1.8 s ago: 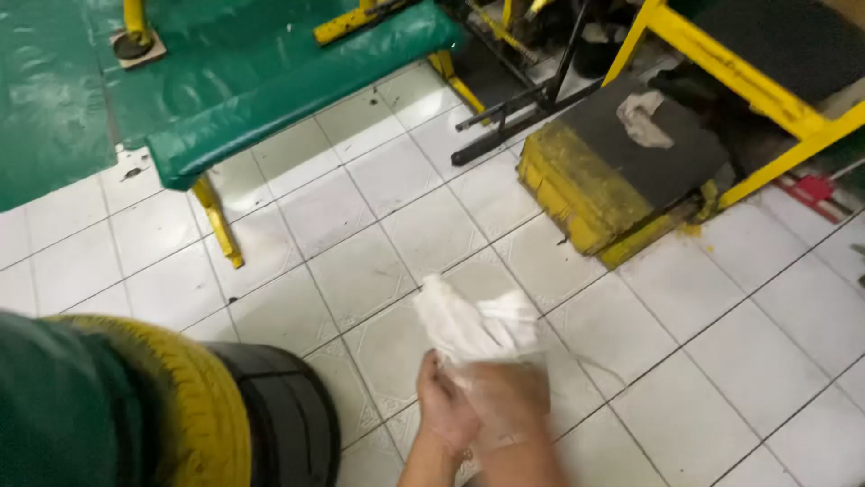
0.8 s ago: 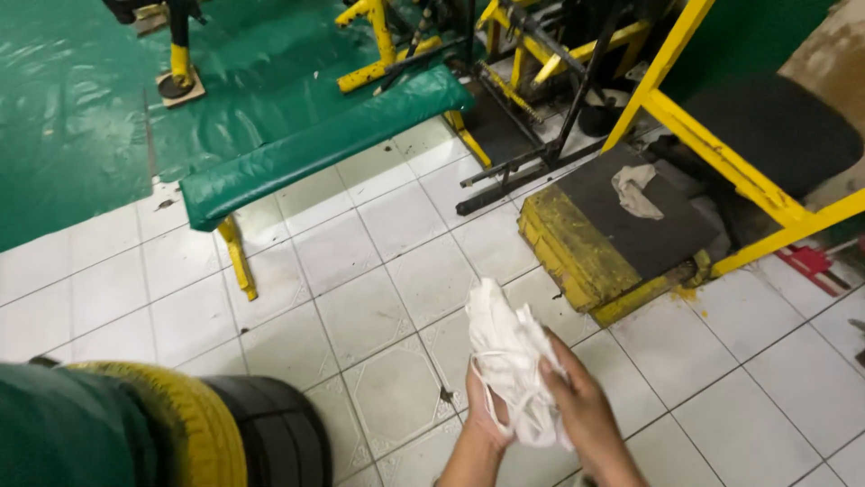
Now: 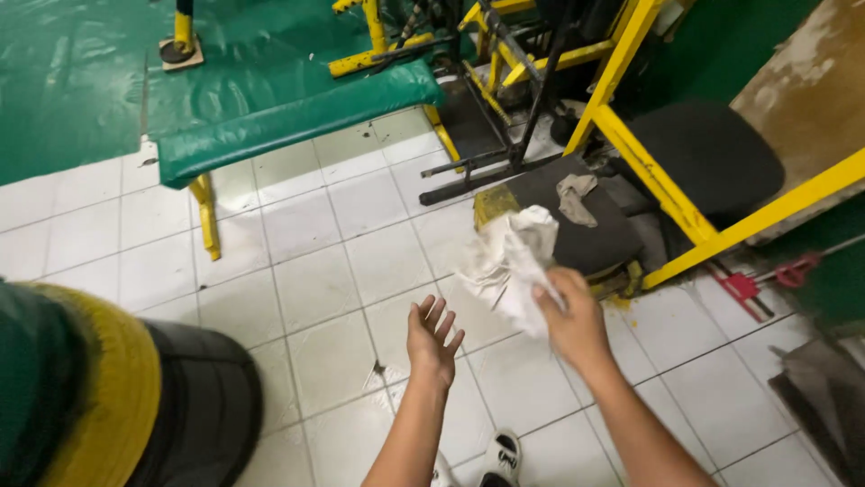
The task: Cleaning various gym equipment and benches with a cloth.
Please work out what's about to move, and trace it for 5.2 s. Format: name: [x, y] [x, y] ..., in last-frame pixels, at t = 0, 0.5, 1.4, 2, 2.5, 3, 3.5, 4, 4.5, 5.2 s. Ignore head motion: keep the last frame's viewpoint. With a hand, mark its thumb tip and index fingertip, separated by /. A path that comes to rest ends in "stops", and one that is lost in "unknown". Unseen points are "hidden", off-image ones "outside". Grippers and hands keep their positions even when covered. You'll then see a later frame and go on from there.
white cleaning cloth: [511, 265] [479, 300] [405, 316] [566, 307] [659, 337] [749, 325] outside outside outside outside
left hand: [414, 303]/[434, 294] [459, 390]/[447, 338] [377, 343]/[388, 325] [529, 280]/[545, 268] [613, 312]/[637, 300] [723, 322]/[738, 305] outside outside outside outside
right hand: [541, 289]/[545, 273] [513, 288]/[504, 272] [482, 277]/[463, 262] [611, 281]/[612, 251] [683, 318]/[661, 288] [779, 344]/[763, 305] outside outside outside outside

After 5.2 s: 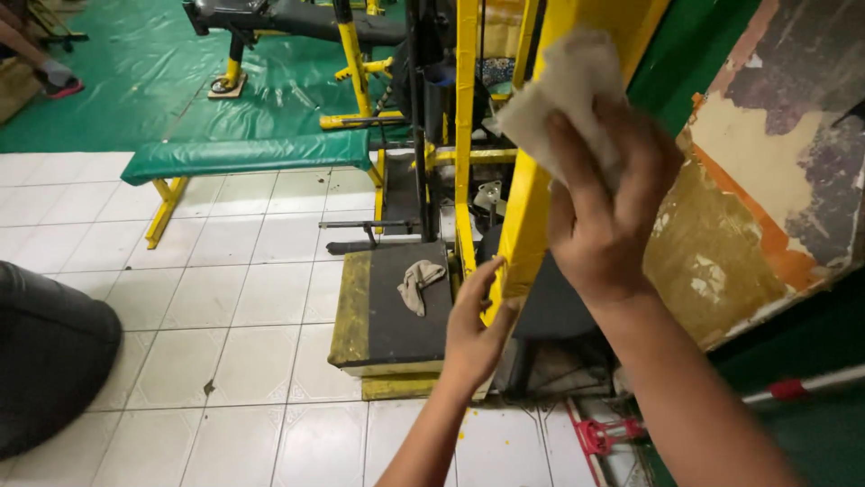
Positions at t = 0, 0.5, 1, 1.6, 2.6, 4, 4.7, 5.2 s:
white cleaning cloth: [568, 106] [563, 179] [564, 266] [542, 285] [595, 156] [579, 103] [546, 149] [589, 231]
left hand: [513, 301]/[499, 258] [506, 290]/[496, 238] [491, 314]/[476, 267] [492, 307]/[483, 261] [509, 315]/[497, 251] [493, 248]/[482, 194] [506, 271]/[483, 220] [457, 295]/[439, 239]
right hand: [564, 178]/[554, 140] [568, 234]/[545, 202] [568, 297]/[557, 267] [551, 319]/[539, 285] [567, 203]/[564, 164] [555, 189]/[552, 152] [512, 210]/[536, 171] [521, 260]/[528, 231]

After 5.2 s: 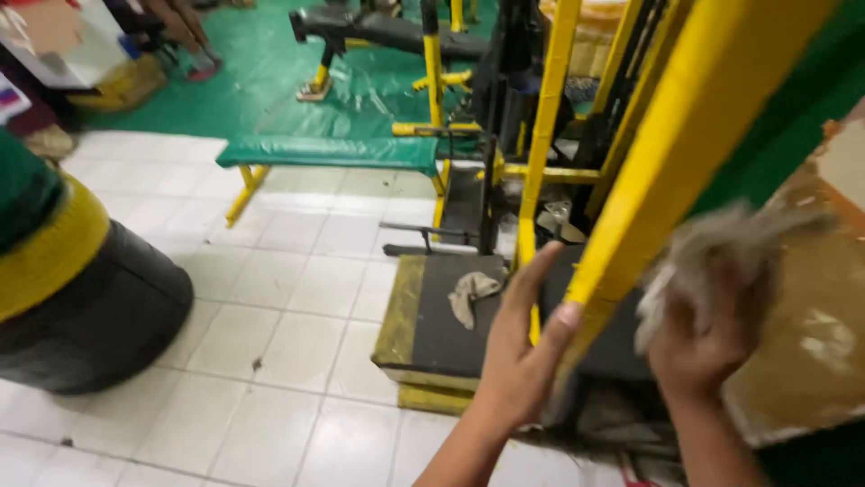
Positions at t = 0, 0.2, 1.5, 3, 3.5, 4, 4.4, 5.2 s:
white cleaning cloth: [716, 257] [608, 200] [441, 335] [383, 344] [434, 360] [435, 365] [422, 352] [417, 338]
left hand: [573, 309]/[552, 248] [513, 329]/[502, 260] [392, 375]/[388, 355] [394, 390]/[392, 368] [388, 391]/[389, 361] [395, 367]/[386, 345] [413, 357]/[411, 342] [400, 362]/[395, 347]
right hand: [627, 280]/[639, 250] [566, 264]/[577, 229] [441, 345]/[442, 340] [387, 357]/[388, 353] [444, 378]/[431, 364] [452, 355]/[434, 353] [438, 342]/[424, 342] [435, 363]/[427, 337]

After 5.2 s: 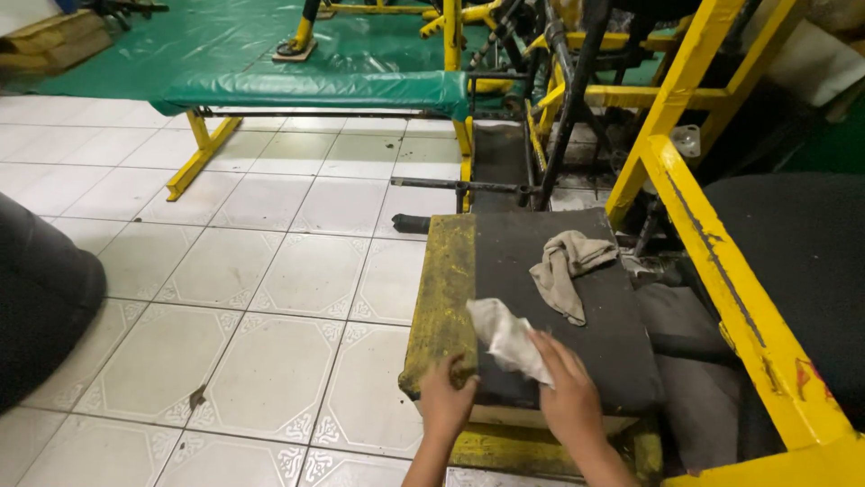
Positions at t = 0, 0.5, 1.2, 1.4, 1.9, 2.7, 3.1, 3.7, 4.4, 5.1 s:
white cleaning cloth: [508, 338] [502, 355] [496, 327] [481, 327] [466, 286] [500, 373] [452, 356] [403, 393] [471, 428] [438, 437]
left hand: [477, 383]/[463, 356] [476, 417]/[454, 361] [463, 426]/[445, 361] [469, 417]/[446, 366] [456, 389]/[447, 365] [462, 399]/[446, 364] [423, 371]/[416, 357] [371, 404]/[377, 400] [436, 427]/[438, 400] outside/[439, 454]
right hand: [547, 385]/[530, 337] [503, 421]/[497, 356] [500, 357]/[492, 325] [489, 367]/[473, 335] [476, 316]/[462, 288] [524, 376]/[510, 350] [471, 392]/[461, 362] [430, 405]/[405, 378] [493, 385]/[463, 396] [477, 457]/[479, 455]

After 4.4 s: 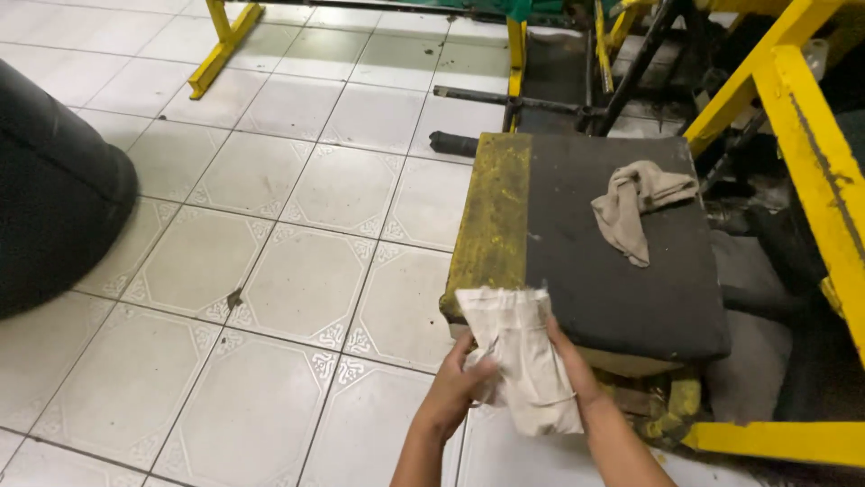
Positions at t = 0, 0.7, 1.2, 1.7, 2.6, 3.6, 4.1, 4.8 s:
white cleaning cloth: [520, 358] [502, 367] outside outside hidden hidden hidden hidden
left hand: [488, 354]/[487, 327] [545, 428]/[500, 384] outside outside unknown
right hand: [549, 320]/[512, 326] [548, 394]/[539, 389] outside outside unknown

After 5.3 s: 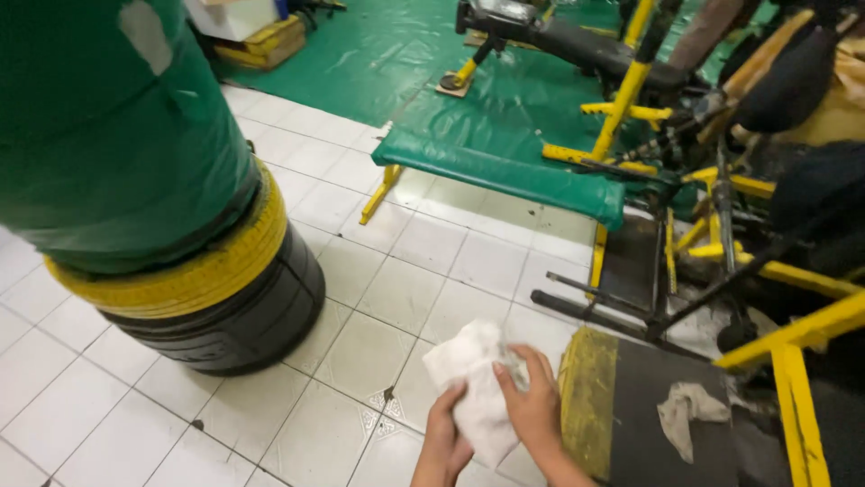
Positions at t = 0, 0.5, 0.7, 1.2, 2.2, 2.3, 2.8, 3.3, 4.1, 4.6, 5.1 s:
white cleaning cloth: [476, 384] [459, 376] [455, 413] [532, 466] outside [566, 467] [432, 420] [445, 399] [514, 380] [515, 379] [507, 388]
left hand: [460, 382]/[480, 366] [447, 368]/[478, 370] [448, 387]/[473, 394] [523, 442]/[545, 451] outside/[570, 438] outside/[530, 419] [418, 404]/[432, 393] [430, 396]/[439, 379] [505, 367]/[514, 369] [519, 369]/[508, 346] [513, 357]/[506, 356]
right hand: [500, 365]/[514, 352] [481, 367]/[491, 344] [473, 405]/[491, 381] outside/[534, 443] outside/[587, 477] [588, 473]/[568, 457] [421, 444]/[439, 416] [441, 425]/[450, 404] [501, 406]/[511, 379] [517, 405]/[511, 399] [556, 416]/[542, 410]

